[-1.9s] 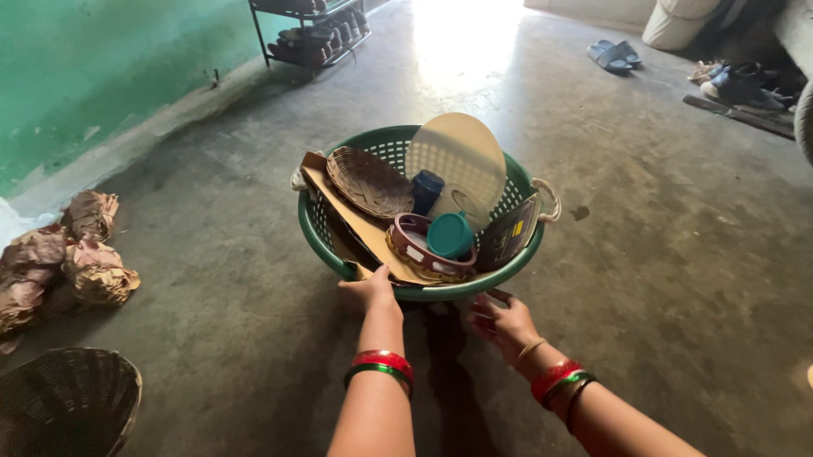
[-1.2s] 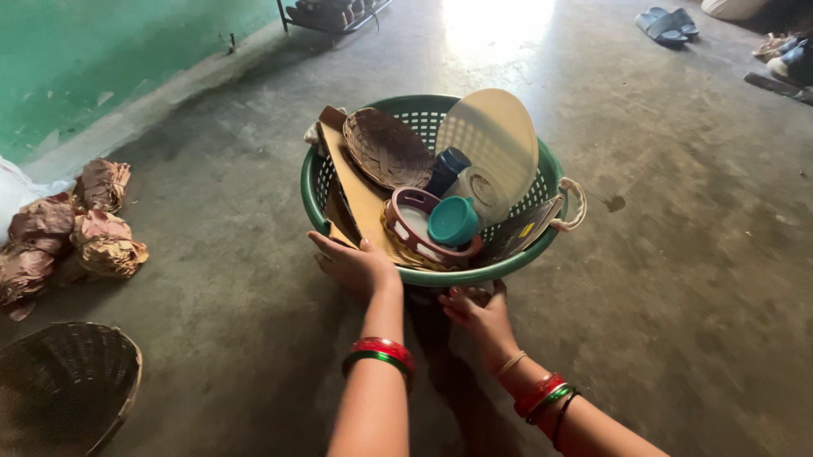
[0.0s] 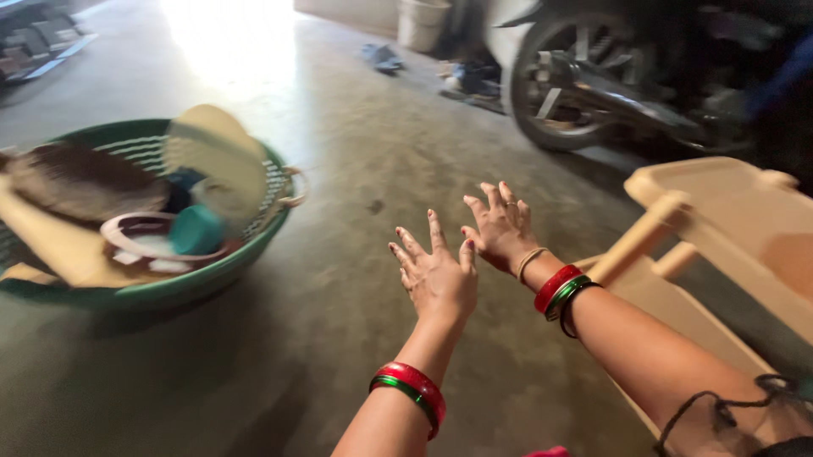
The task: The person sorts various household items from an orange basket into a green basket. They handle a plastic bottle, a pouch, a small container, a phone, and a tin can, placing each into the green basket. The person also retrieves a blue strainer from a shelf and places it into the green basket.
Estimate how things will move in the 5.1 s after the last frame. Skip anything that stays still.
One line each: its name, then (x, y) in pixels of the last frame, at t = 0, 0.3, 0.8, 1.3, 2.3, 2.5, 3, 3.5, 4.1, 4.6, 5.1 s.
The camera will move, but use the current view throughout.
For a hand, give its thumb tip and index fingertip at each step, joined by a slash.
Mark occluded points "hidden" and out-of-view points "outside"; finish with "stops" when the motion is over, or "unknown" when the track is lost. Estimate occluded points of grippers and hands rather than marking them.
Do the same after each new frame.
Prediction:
orange plastic basket: hidden outside outside outside outside outside (782, 147) (532, 147) (457, 218) (471, 214) (480, 201)
left hand: (469, 240)/(426, 211) (553, 239)/(515, 201) (676, 269)/(637, 225) (759, 282)/(707, 239) (794, 222)/(776, 217) (809, 232)/(780, 219) (685, 203)/(627, 180) (477, 189)/(450, 187) (444, 212)/(406, 204) (444, 251)/(422, 257) (430, 228)/(412, 222)
right hand: (463, 231)/(468, 197) (581, 216)/(598, 175) outside outside outside outside outside (618, 162)/(613, 171) (529, 238)/(526, 245) (510, 251)/(543, 231) (446, 249)/(432, 225)

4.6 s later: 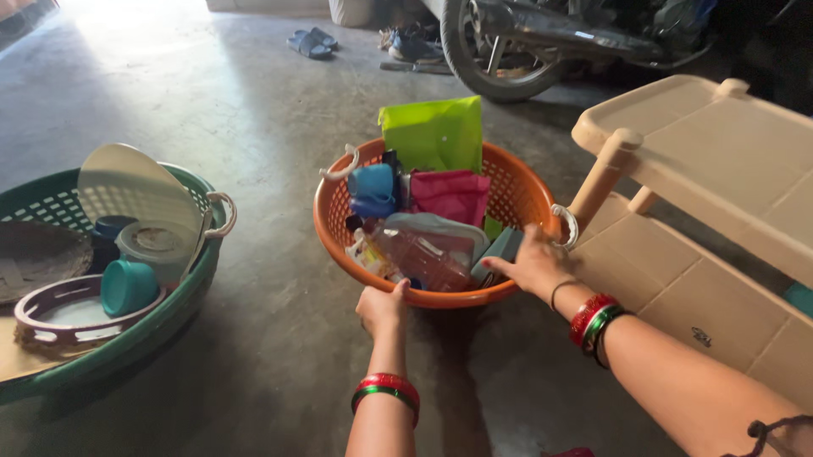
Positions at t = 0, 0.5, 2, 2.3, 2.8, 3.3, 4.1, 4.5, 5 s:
orange plastic basket: (438, 222) (446, 207) (455, 184) (452, 182) (455, 202) (465, 196) stops
clear pink bottle with red cap: (419, 259) (419, 259) (419, 259) (419, 259) (419, 259) (419, 259) (419, 259) (376, 138) (283, 90)
left hand: (407, 284)/(384, 294) (383, 263)/(361, 257) (392, 251)/(388, 220) (415, 258)/(424, 232) (376, 238)/(380, 236) (326, 253)/(361, 229) (341, 235)/(366, 195) (339, 233)/(368, 198) (322, 229)/(331, 199)
right hand: (487, 270)/(526, 234) (409, 282)/(387, 256) (394, 246)/(399, 239) (430, 251)/(430, 242) (385, 247)/(382, 241) (406, 204)/(411, 206) (401, 203)/(405, 171) (387, 207)/(393, 200) (377, 155)/(375, 138)

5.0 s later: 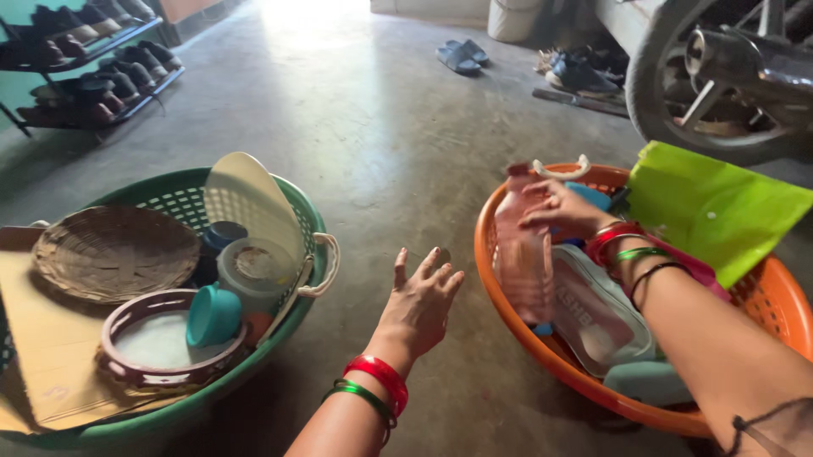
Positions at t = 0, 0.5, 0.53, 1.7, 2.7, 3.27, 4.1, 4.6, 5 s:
clear pink bottle with red cap: (523, 248) (459, 198) (459, 200) (433, 228) (301, 204) (229, 240) (247, 229) stops
left hand: (436, 309)/(456, 270) (423, 238)/(427, 235) (420, 236)/(422, 232) (408, 255)/(392, 252) (327, 212)/(284, 230) (274, 233)/(200, 254) (422, 281)/(372, 221) (419, 318)/(465, 269) (455, 323)/(492, 288)
right hand: (525, 218)/(524, 190) (493, 132)/(492, 153) (489, 137)/(489, 157) (447, 185)/(449, 194) (377, 223)/(369, 220) (330, 214)/(325, 233) (408, 187)/(390, 212) (517, 235)/(510, 224) (563, 248)/(556, 244)

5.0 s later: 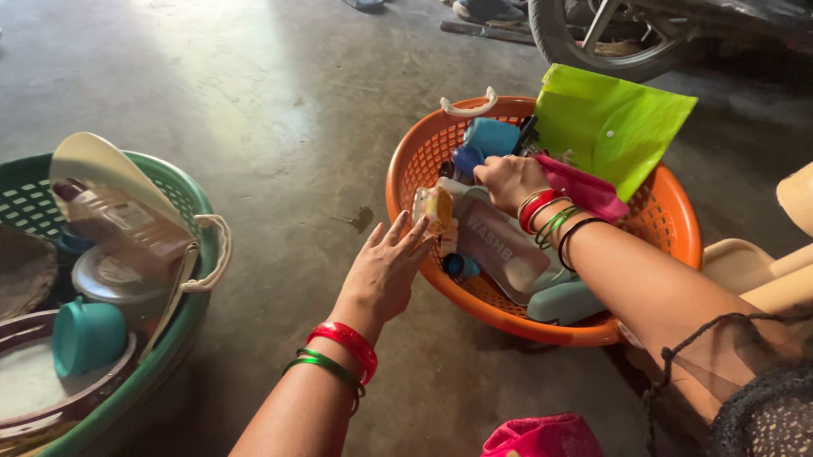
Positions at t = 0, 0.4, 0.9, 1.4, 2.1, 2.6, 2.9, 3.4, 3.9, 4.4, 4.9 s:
pale blue translucent wash pouch: (506, 245) (506, 245) (506, 245) (509, 237) (506, 236) (497, 226) (494, 215) (467, 176) (411, 192) (383, 214) (391, 210)
left hand: (399, 279)/(430, 236) (409, 265)/(436, 237) (407, 266)/(436, 236) (406, 268)/(440, 234) (410, 266)/(439, 232) (385, 264)/(415, 225) (384, 265)/(418, 224) (415, 237)/(407, 213) (408, 172)/(393, 173) (386, 199)/(389, 219) (378, 213)/(358, 241)
right hand: (493, 183)/(485, 180) (524, 197)/(522, 192) (514, 225)/(524, 205) (493, 235)/(516, 211) (498, 235)/(499, 214) (498, 214)/(497, 198) (489, 196)/(495, 179) (472, 133)/(467, 124) (410, 159)/(402, 144) (414, 173)/(405, 173) (454, 172)/(459, 202)

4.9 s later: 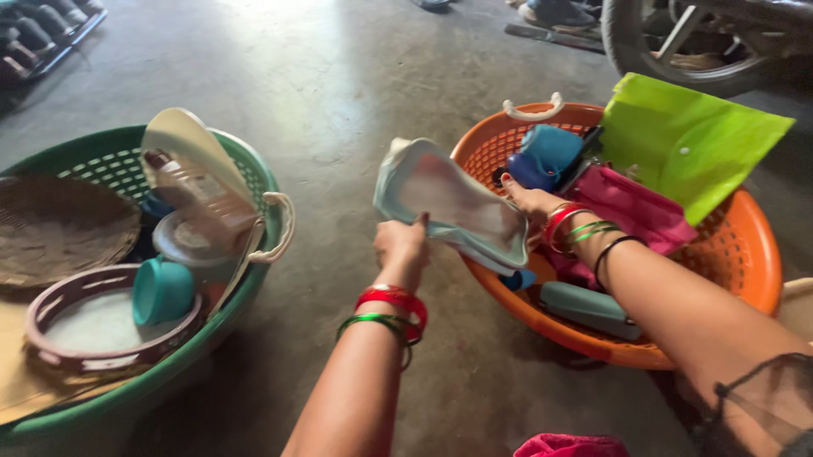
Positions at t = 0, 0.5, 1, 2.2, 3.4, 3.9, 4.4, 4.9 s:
pale blue translucent wash pouch: (451, 206) (450, 209) (451, 190) (464, 149) (425, 152) (319, 160) (188, 173) (166, 248)
left hand: (427, 211)/(403, 236) (406, 235)/(368, 205) (401, 206)/(374, 205) (389, 170)/(380, 184) (381, 195)/(348, 192) (251, 208)/(219, 186) (119, 243)/(50, 230) (125, 211)/(148, 226)
right hand: (506, 180)/(506, 211) (519, 177)/(497, 236) (516, 182)/(512, 181) (562, 123)/(549, 107) (500, 125)/(496, 110) (381, 164)/(391, 137) (279, 174)/(304, 105) (240, 252)/(249, 210)

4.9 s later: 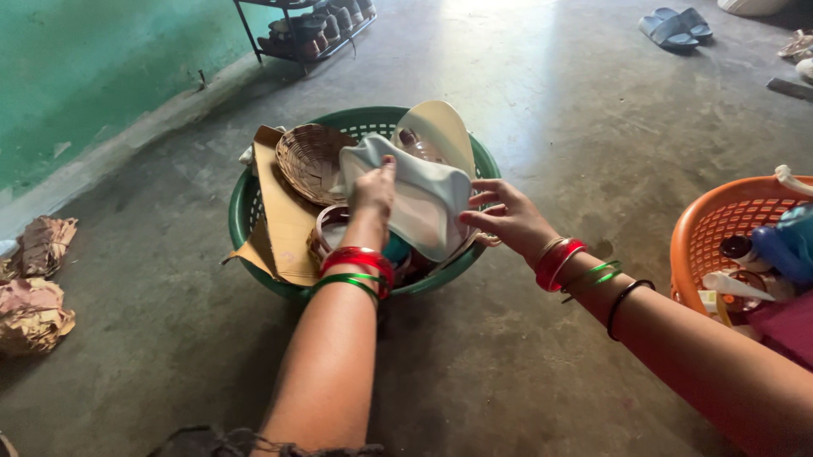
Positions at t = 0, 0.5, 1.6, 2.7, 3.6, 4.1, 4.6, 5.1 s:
left hand: (391, 161)/(391, 178) (451, 222)/(396, 185) (452, 232)/(439, 195) (543, 259)/(551, 216) (578, 285)/(608, 237) (684, 301)/(703, 256) (698, 353)/(749, 317) (698, 355)/(728, 320)
right hand: (465, 217)/(474, 186) (456, 249)/(457, 204) (443, 261)/(451, 209) (548, 233)/(538, 188) (623, 199)/(629, 152) (742, 236)/(759, 190) (776, 353)/(790, 352) (762, 402)/(802, 401)

